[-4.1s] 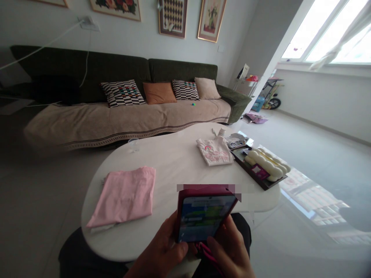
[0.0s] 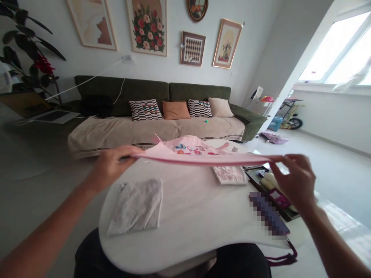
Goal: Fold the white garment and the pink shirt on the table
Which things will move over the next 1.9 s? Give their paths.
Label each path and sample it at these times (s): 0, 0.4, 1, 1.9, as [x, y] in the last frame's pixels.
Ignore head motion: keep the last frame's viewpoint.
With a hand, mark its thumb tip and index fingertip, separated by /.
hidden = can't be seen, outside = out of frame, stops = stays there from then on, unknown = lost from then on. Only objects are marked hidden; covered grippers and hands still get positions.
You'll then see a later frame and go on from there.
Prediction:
pink T-shirt: [191, 151] [192, 206] [191, 206] [188, 196]
left hand: [140, 157]/[143, 155] [151, 247]/[154, 245] [177, 204]/[176, 191] [178, 171]/[176, 167]
right hand: [273, 163]/[270, 159] [247, 241]/[239, 237] [214, 214]/[217, 203] [203, 176]/[204, 171]

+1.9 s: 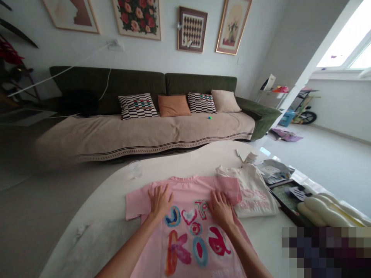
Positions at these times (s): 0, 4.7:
pink T-shirt: [188, 239] [191, 256]
left hand: [173, 194]/[171, 185] [180, 187]/[180, 180]

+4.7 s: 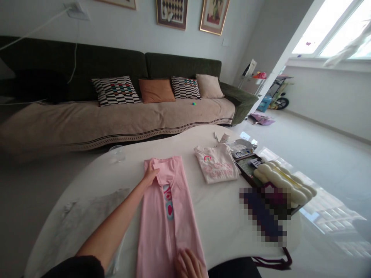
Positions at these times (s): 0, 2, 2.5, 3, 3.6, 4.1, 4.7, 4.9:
pink T-shirt: [169, 216] [167, 219] [166, 242] [175, 224] [171, 219] [172, 218] [171, 216] [170, 222]
left hand: [161, 167]/[161, 161] outside/[170, 275] [142, 255]/[143, 250] [158, 190]/[161, 187] [157, 190]/[157, 188] [177, 187]/[183, 181] [150, 208]/[151, 203] [149, 211]/[149, 210]

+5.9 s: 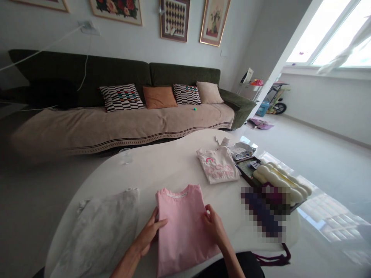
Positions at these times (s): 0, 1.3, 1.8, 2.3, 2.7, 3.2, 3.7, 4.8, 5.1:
smartphone in magenta case: [262, 214] [259, 211] [254, 246] hidden hidden hidden outside hidden hidden
pink T-shirt: [183, 229] [220, 171] stops
left hand: [166, 220]/[163, 204] [206, 257]/[206, 235] unknown
right hand: [204, 214]/[202, 214] [259, 220]/[268, 216] unknown

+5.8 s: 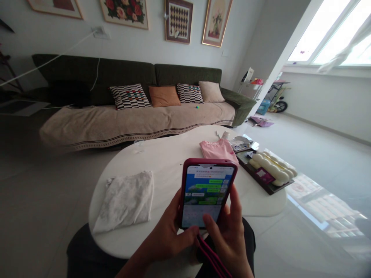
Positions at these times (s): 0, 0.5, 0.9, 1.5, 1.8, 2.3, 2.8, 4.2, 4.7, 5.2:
left hand: [198, 227]/[190, 185] [190, 221]/[193, 187] [188, 217]/[193, 186] [197, 229]/[190, 188] [197, 228]/[192, 187] [190, 223]/[192, 188] [192, 218]/[197, 190] [193, 229]/[189, 189] [195, 231]/[188, 189] [192, 226]/[189, 189]
right hand: [209, 217]/[231, 184] [214, 220]/[231, 184] [214, 223]/[231, 185] [213, 221]/[229, 185] [208, 219]/[231, 185] [214, 218]/[229, 185] [215, 221]/[229, 187] [216, 221]/[229, 185] [219, 222]/[229, 186] [213, 216]/[230, 185]

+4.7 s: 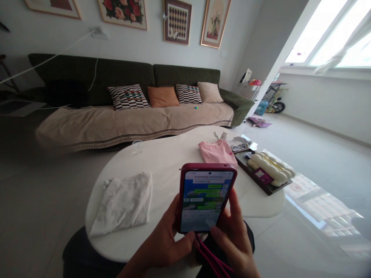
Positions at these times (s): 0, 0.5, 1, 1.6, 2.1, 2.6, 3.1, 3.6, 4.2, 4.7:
left hand: [194, 234]/[187, 191] [191, 230]/[188, 191] [195, 226]/[195, 194] [191, 228]/[193, 193] [191, 229]/[191, 193] [194, 233]/[195, 194] [193, 230]/[194, 191] [190, 231]/[191, 192] [190, 234]/[187, 192] unknown
right hand: [219, 225]/[229, 188] [213, 218]/[229, 187] [213, 220]/[230, 189] [218, 220]/[232, 190] [214, 226]/[231, 188] [209, 222]/[232, 189] [216, 225]/[232, 188] [215, 225]/[231, 188] [219, 224]/[227, 188] [219, 226]/[227, 188]

